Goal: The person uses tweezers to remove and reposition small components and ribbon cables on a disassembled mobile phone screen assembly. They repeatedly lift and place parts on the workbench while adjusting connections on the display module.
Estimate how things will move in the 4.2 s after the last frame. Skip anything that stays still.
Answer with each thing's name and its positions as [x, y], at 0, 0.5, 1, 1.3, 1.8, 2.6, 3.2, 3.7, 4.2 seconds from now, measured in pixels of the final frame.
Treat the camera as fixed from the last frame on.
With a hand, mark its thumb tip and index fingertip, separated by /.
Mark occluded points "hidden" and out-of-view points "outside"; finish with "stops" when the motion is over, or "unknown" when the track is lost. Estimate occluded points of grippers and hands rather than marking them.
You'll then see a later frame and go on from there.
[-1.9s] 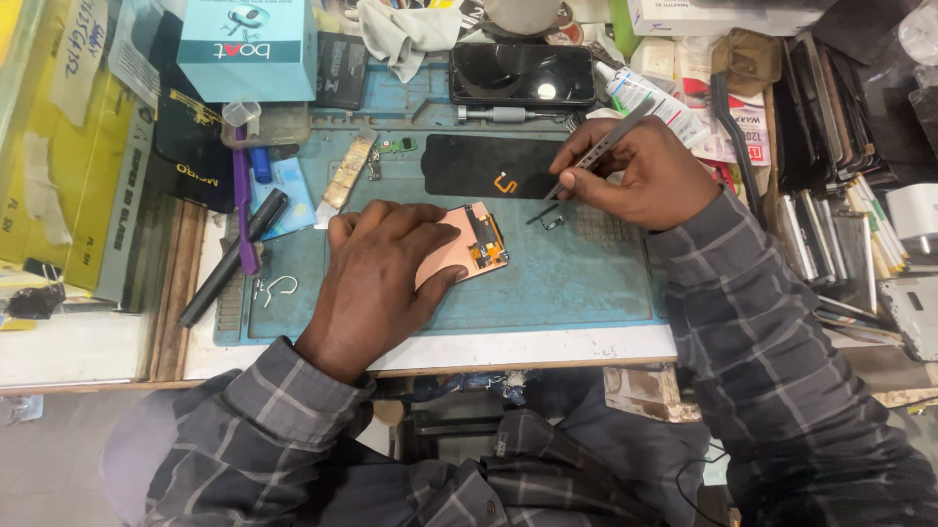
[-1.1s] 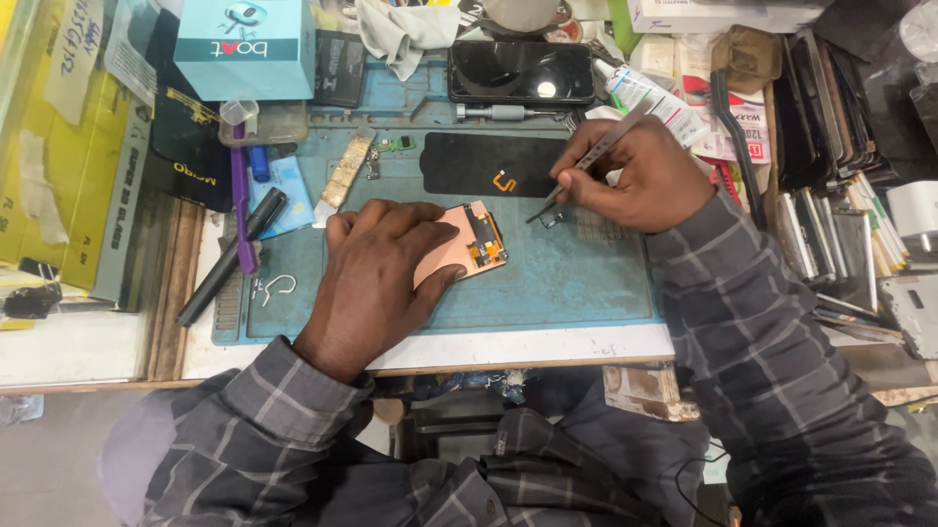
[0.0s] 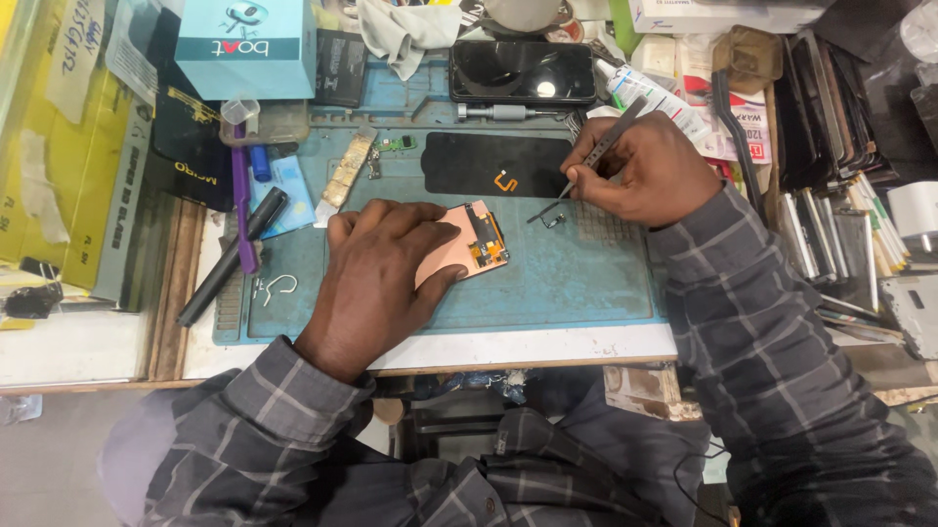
metal tweezers: [602, 146] [599, 149] [605, 143] [600, 148] [592, 153] [609, 93] [648, 87] [570, 153] [566, 157]
right hand: [573, 173]/[576, 174] [571, 180]/[570, 178] [574, 175]/[576, 174] [571, 177]/[575, 176] [560, 181]/[563, 182] [599, 105]/[614, 68] [589, 110]/[578, 111] [548, 190]/[538, 179] [552, 190]/[543, 184]

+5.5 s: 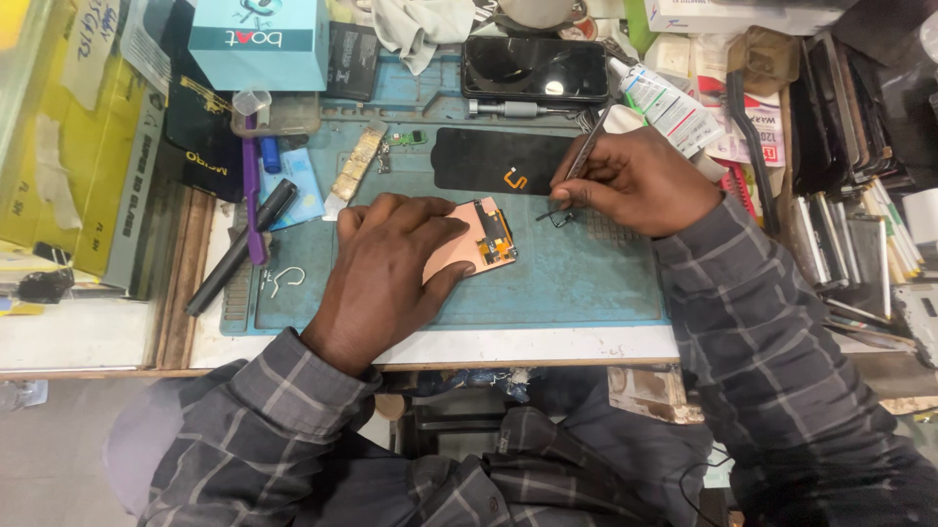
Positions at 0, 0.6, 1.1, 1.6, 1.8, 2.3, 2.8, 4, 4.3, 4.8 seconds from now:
metal tweezers: [583, 155] [599, 136] [603, 134] [615, 116] [573, 155] [525, 243] [542, 271] [529, 275] [527, 270] [524, 267]
left hand: [464, 272]/[461, 228] [464, 270]/[462, 228] [464, 272]/[461, 229] [456, 270]/[447, 219] [426, 265]/[402, 214] [426, 311]/[401, 221] [426, 289]/[404, 217] stops
right hand: [564, 191]/[558, 186] [577, 177]/[569, 173] [573, 183]/[568, 176] [593, 131]/[598, 152] [555, 169]/[579, 172] [521, 270]/[515, 235] [536, 287]/[557, 273] [522, 287]/[527, 275] [525, 283]/[511, 262] [518, 285]/[513, 257]

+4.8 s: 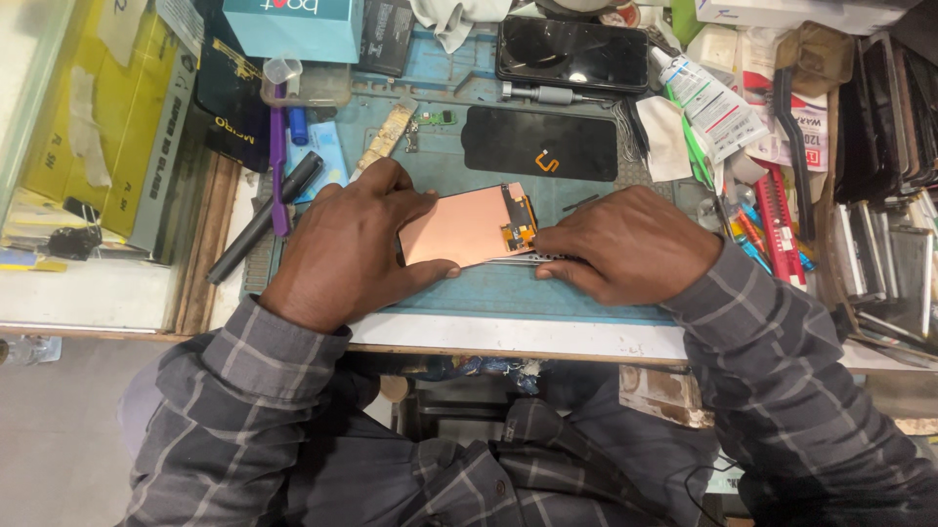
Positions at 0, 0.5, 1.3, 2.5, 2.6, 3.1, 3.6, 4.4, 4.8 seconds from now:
left hand: [451, 276]/[433, 206] [450, 278]/[432, 208] [449, 271]/[431, 203] [452, 273]/[431, 203] [452, 273]/[431, 203] [450, 274]/[429, 204] [475, 273]/[472, 265] outside outside
right hand: [543, 278]/[540, 249] [546, 273]/[539, 248] [547, 267]/[568, 258] [544, 281]/[571, 280] [539, 289]/[563, 286] [544, 271]/[569, 266] [541, 272]/[564, 255] stops

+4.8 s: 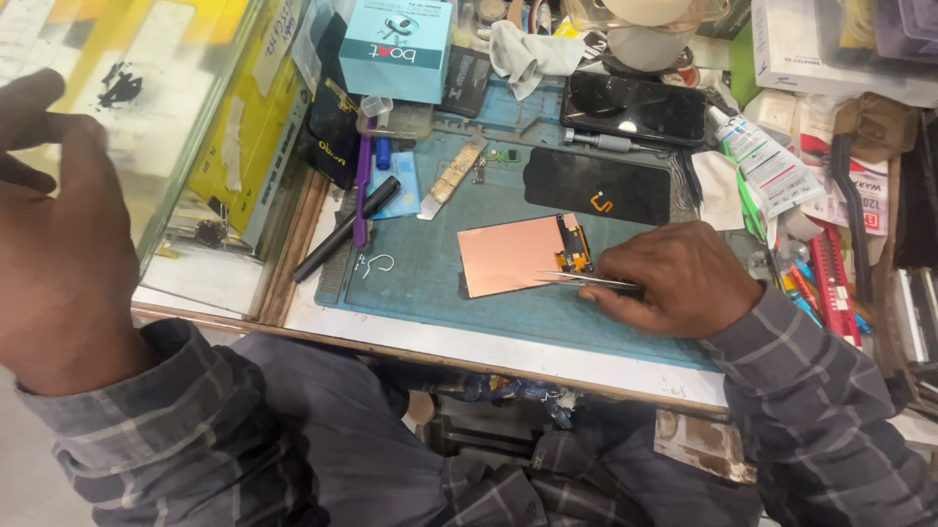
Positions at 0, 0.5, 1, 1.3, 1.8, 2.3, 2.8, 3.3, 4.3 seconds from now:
left hand: [84, 170]/[62, 125] [486, 261]/[476, 219] [489, 296]/[483, 232] [489, 302]/[483, 234] stops
right hand: [590, 297]/[609, 283] [599, 285]/[580, 264] [587, 294]/[590, 278] [590, 293]/[596, 279] [573, 297]/[581, 283] [591, 294]/[593, 279] [577, 296]/[578, 275] [582, 296]/[585, 280] [592, 293]/[596, 279]

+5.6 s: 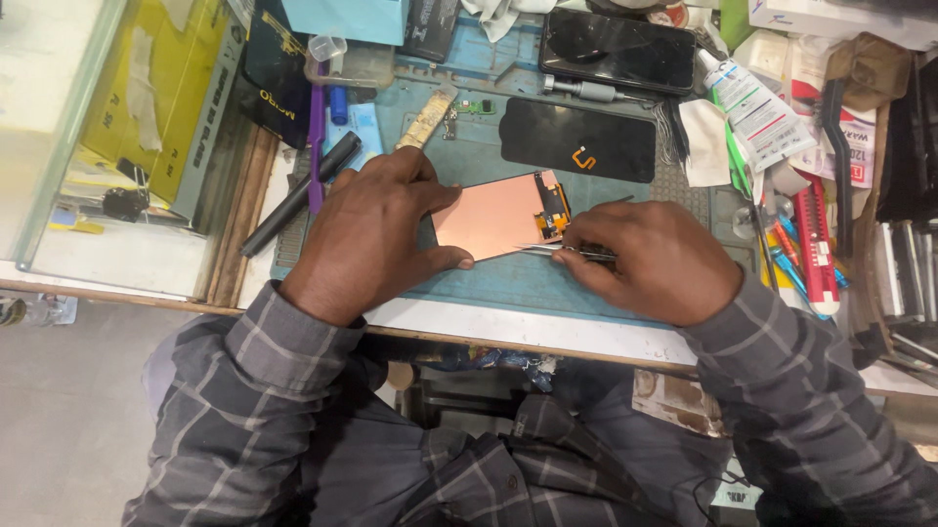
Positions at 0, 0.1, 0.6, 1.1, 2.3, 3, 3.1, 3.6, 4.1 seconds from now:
left hand: [465, 272]/[451, 202] [464, 273]/[450, 203] [465, 272]/[456, 198] [463, 273]/[452, 199] [467, 278]/[449, 209] [474, 285]/[446, 216] stops

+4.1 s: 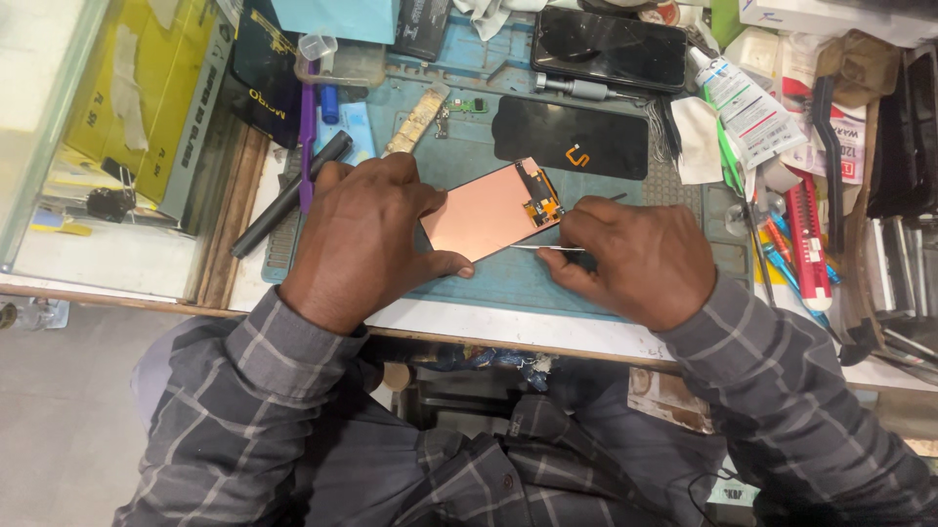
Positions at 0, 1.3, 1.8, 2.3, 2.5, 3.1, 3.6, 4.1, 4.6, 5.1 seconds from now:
metal tweezers: [572, 249] [564, 247] [577, 232] [571, 233] [567, 233] [562, 243] [554, 250] [550, 249] [548, 253] [541, 258]
left hand: [464, 283]/[437, 215] [494, 248]/[486, 245] [205, 162]/[209, 126] [55, 101]/[36, 80] [72, 91]/[46, 78] [443, 239]/[428, 199] [444, 247]/[432, 199] [442, 248]/[428, 200] [442, 247]/[426, 200] [437, 249]/[424, 209]
right hand: [546, 261]/[573, 244] [539, 265]/[568, 243] [545, 244]/[566, 225] [542, 249]/[561, 225] [542, 248]/[561, 225] [550, 258]/[555, 235] [537, 261]/[536, 234] [533, 262]/[534, 238] [533, 266]/[535, 242] [519, 268]/[532, 248]

